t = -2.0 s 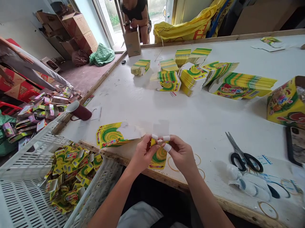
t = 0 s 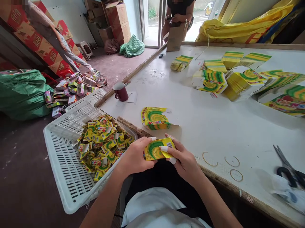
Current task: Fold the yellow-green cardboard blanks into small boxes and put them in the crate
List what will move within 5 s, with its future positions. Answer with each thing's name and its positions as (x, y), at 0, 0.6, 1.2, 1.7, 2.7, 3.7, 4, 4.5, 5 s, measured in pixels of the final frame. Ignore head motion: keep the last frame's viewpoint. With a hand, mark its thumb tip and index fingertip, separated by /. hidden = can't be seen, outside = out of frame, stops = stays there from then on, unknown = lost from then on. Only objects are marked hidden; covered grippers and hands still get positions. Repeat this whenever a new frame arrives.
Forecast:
yellow-green cardboard box: (156, 117) (156, 117) (156, 117) (156, 117) (144, 131) (154, 146) (155, 152) (163, 151) (170, 152)
left hand: (154, 160)/(157, 142) (158, 155)/(160, 137) (157, 140)/(149, 129) (155, 142)/(148, 134) (144, 135)/(149, 129) (150, 137)/(150, 137) (142, 152)/(153, 135) (170, 158)/(161, 138) (170, 157)/(171, 143)
right hand: (166, 155)/(158, 147) (172, 151)/(164, 147) (170, 151)/(166, 147) (161, 151)/(164, 136) (162, 134)/(163, 125) (164, 147)/(157, 150) (171, 151)/(162, 156) (177, 141)/(164, 131) (173, 141)/(161, 132)

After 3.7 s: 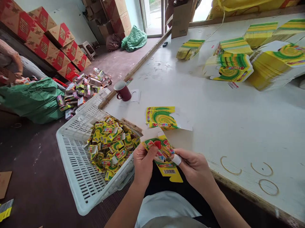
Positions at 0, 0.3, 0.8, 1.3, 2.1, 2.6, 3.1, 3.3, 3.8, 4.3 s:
yellow-green cardboard box: (161, 152) (162, 160) (172, 158) (180, 159) (174, 154) (171, 149) (170, 149) (171, 149) (169, 153) hidden
left hand: (155, 144)/(156, 142) (144, 169)/(159, 141) (180, 166)/(169, 144) (180, 165)/(180, 150) (176, 161)/(169, 145) (172, 157)/(162, 135) (167, 148)/(156, 138) (169, 146)/(156, 135) (161, 151)/(154, 142) (118, 142)/(106, 139)
right hand: (172, 155)/(165, 157) (181, 162)/(171, 168) (189, 150)/(172, 134) (183, 150)/(169, 136) (186, 160)/(175, 150) (180, 158)/(177, 151) (186, 156)/(180, 152) (187, 158)/(180, 155) (174, 160)/(183, 138) (179, 125)/(168, 115)

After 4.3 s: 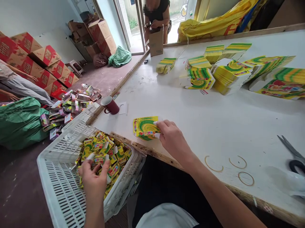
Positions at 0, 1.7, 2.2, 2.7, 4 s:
yellow-green cardboard box: (147, 125) (136, 162) (135, 161) (157, 176) (166, 164)
right hand: (163, 133)/(153, 125) (147, 182)/(146, 149) (154, 175)/(146, 163) (167, 180)/(162, 186) (176, 168)/(164, 151)

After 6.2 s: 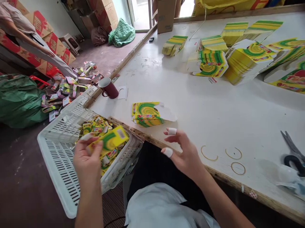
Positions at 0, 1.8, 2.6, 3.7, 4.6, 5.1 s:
yellow-green cardboard box: (148, 111) (134, 146) (155, 156) (155, 155) hidden hidden
yellow-green cardboard box: hidden (147, 112) (147, 112) (147, 112) (146, 112) (132, 147)
left hand: (103, 141)/(96, 136) (127, 150)/(139, 140) (164, 166)/(156, 145) (152, 164)/(152, 145) (116, 150)/(106, 139) (128, 152)/(140, 133)
right hand: (162, 147)/(166, 132) (151, 156)/(144, 156) (161, 157)/(170, 128) (167, 158)/(157, 155) (161, 117)/(153, 108) (150, 148)/(149, 134)

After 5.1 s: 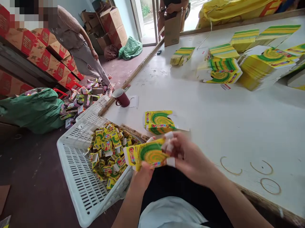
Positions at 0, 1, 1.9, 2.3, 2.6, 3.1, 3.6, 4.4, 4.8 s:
yellow-green cardboard box: (148, 154) (152, 160) (166, 176) (182, 170) (183, 171) (180, 168) (174, 162) (118, 147) hidden
left hand: (145, 159)/(154, 141) (146, 156)/(163, 153) (172, 207)/(164, 150) (188, 181)/(176, 152) (183, 178)/(180, 159) (179, 177)/(177, 157) (172, 171)/(169, 155) (126, 156)/(109, 144) (143, 156)/(140, 148)
right hand: (166, 156)/(165, 142) (165, 177)/(168, 145) (185, 177)/(176, 185) (184, 156)/(186, 140) (185, 156)/(187, 141) (179, 172)/(174, 151) (183, 166)/(179, 147) (187, 142)/(187, 130) (176, 125)/(166, 117)

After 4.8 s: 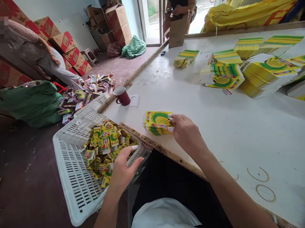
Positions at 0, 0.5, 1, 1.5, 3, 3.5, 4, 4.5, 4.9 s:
yellow-green cardboard box: (159, 120) (159, 119) (157, 153) (150, 160) (177, 180) (173, 163) (170, 166) (153, 155) hidden
left hand: (141, 157)/(137, 149) (159, 156)/(156, 149) (160, 153)/(158, 141) (146, 152)/(152, 151) (177, 190)/(175, 169) (169, 176)/(167, 157) (170, 177)/(164, 156) (153, 164)/(146, 146) (125, 150)/(113, 140)
right hand: (175, 127)/(166, 118) (177, 130)/(170, 116) (169, 161)/(169, 140) (158, 183)/(158, 147) (176, 167)/(168, 151) (181, 166)/(177, 144) (183, 171)/(176, 168) (174, 161)/(179, 137) (174, 126)/(166, 118)

